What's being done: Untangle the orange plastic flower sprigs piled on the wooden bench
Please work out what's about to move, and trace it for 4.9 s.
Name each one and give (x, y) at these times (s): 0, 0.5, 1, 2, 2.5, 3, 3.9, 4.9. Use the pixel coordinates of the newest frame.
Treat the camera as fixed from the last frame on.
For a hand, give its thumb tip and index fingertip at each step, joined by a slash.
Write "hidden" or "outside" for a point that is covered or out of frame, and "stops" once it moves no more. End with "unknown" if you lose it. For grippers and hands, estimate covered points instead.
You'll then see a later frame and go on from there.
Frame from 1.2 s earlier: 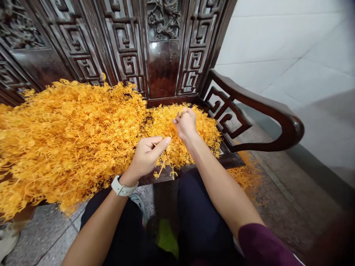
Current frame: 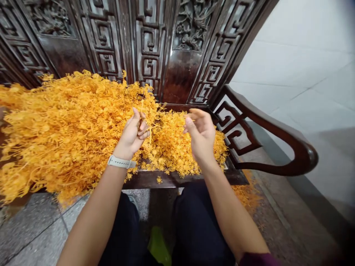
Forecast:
orange plastic sprig with thin stem: (147, 129) (163, 141) (136, 129) (139, 122) (164, 126) (166, 133) (132, 127) (146, 139)
small orange plastic floret: hidden (171, 131) (185, 116) hidden hidden hidden hidden hidden
small orange plastic floret: hidden hidden hidden hidden hidden (172, 131) (194, 114) hidden
left hand: (139, 103)/(143, 117) (167, 120)/(167, 131) (129, 106)/(132, 117) (131, 106)/(141, 113) (167, 127)/(168, 124) (169, 131)/(170, 129) (131, 112)/(132, 113) (135, 110)/(141, 108)
right hand: (183, 124)/(187, 117) (169, 129)/(169, 137) (189, 124)/(191, 116) (180, 125)/(179, 122) (168, 135)/(168, 126) (167, 133)/(168, 133) (194, 132)/(174, 136) (168, 149)/(170, 151)

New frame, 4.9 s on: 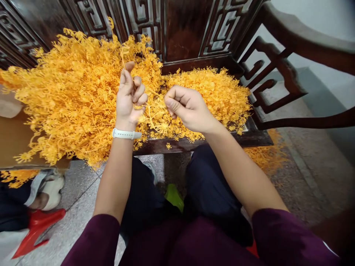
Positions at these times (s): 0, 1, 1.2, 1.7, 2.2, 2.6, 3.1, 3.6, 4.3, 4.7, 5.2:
orange plastic sprig with thin stem: (141, 100) (115, 93) (135, 95) (156, 93) (162, 75) (166, 79) (132, 95) (134, 107) (109, 100) (147, 82) (154, 63)
small orange plastic floret: (163, 100) (204, 64) hidden hidden hidden hidden hidden hidden hidden hidden hidden
small orange plastic floret: hidden hidden hidden hidden hidden hidden hidden hidden (187, 97) (193, 98) (203, 96)
left hand: (125, 68)/(132, 63) (79, 72)/(103, 70) (120, 69)/(127, 67) (147, 76)/(154, 70) (168, 73)/(170, 80) (169, 79)/(168, 90) (123, 76)/(127, 74) (117, 78)/(119, 76) (84, 66)/(95, 75) (133, 48)/(140, 55) (147, 46)/(155, 50)
right hand: (162, 101)/(169, 108) (202, 78)/(200, 81) (205, 77)/(209, 77) (160, 114)/(160, 109) (186, 92)/(189, 92) (195, 84)/(198, 85) (193, 90)/(204, 75) (148, 131)/(148, 127) (183, 106)/(182, 93) (184, 99)/(182, 94) (192, 100)/(190, 93)

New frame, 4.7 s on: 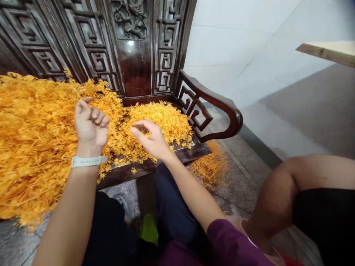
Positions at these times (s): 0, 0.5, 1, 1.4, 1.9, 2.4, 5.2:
orange plastic sprig with thin stem: (101, 120) (106, 107) (91, 112) (96, 117) (103, 125) (108, 128) hidden
small orange plastic floret: (141, 129) (148, 127) (153, 193) (158, 134) (163, 123) (150, 138) (190, 138)
left hand: (86, 97)/(92, 102) (99, 96)/(104, 99) (90, 97)/(94, 102) (86, 104)/(93, 107) (88, 106)/(94, 107) (84, 107)/(88, 112) unknown
right hand: (132, 131)/(133, 127) (141, 131)/(139, 126) (150, 187)/(154, 187) (157, 125)/(161, 126) (164, 126)/(168, 127) (145, 131)/(146, 134) (188, 136)/(187, 133)

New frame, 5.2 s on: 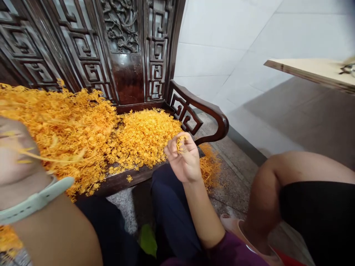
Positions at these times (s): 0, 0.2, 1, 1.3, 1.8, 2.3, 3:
orange plastic sprig with thin stem: hidden hidden (85, 141) (81, 149) (40, 135) (91, 115) (239, 151)
small orange plastic floret: (180, 143) (170, 130) (119, 167) (111, 182) (93, 251) hidden hidden
right hand: (178, 142)/(177, 139) (168, 126)/(166, 122) (110, 170)/(113, 176) (101, 188)/(107, 197) (98, 242)/(93, 259) (154, 128)/(155, 114) (263, 164)/(247, 163)

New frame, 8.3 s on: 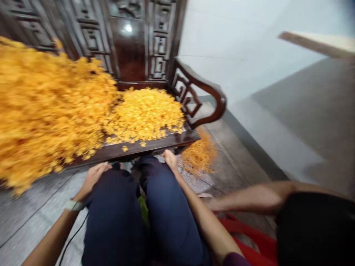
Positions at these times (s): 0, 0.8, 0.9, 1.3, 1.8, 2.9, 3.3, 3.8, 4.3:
orange plastic sprig with blossoms: hidden hidden hidden (105, 100) (107, 99) (117, 99) (106, 89) (100, 87) (113, 96)
left hand: (111, 163)/(111, 171) (100, 119)/(101, 119) (94, 111)/(93, 108) (96, 105)/(85, 90) (88, 104)/(84, 96) (109, 116)/(105, 107) (106, 119)/(98, 105) (104, 114)/(97, 105) (103, 117)/(99, 104)
right hand: (164, 150)/(162, 159) (107, 108)/(109, 107) (107, 107)/(108, 106) (109, 97)/(110, 101) (112, 93)/(111, 98) (123, 89)/(122, 91) (114, 78)/(113, 77) (116, 83)/(111, 86) (145, 90)/(135, 90)

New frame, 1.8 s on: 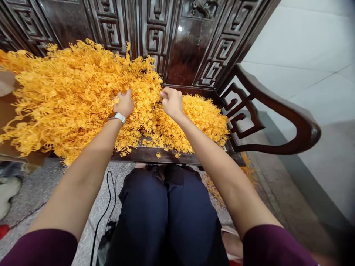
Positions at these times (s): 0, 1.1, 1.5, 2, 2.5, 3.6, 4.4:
orange plastic sprig with blossoms: (157, 100) (164, 101) (156, 89) (158, 89) (170, 100) (343, 105) (243, 50)
left hand: (136, 101)/(133, 92) (153, 117)/(149, 107) (147, 119)/(143, 104) (147, 113)/(142, 103) (145, 116)/(144, 103) (209, 96)/(205, 82) (253, 42)/(258, 2)
right hand: (163, 94)/(161, 99) (173, 91)/(173, 93) (168, 78)/(168, 78) (176, 86)/(170, 89) (210, 100)/(196, 97) outside (232, 87)/(233, 84)

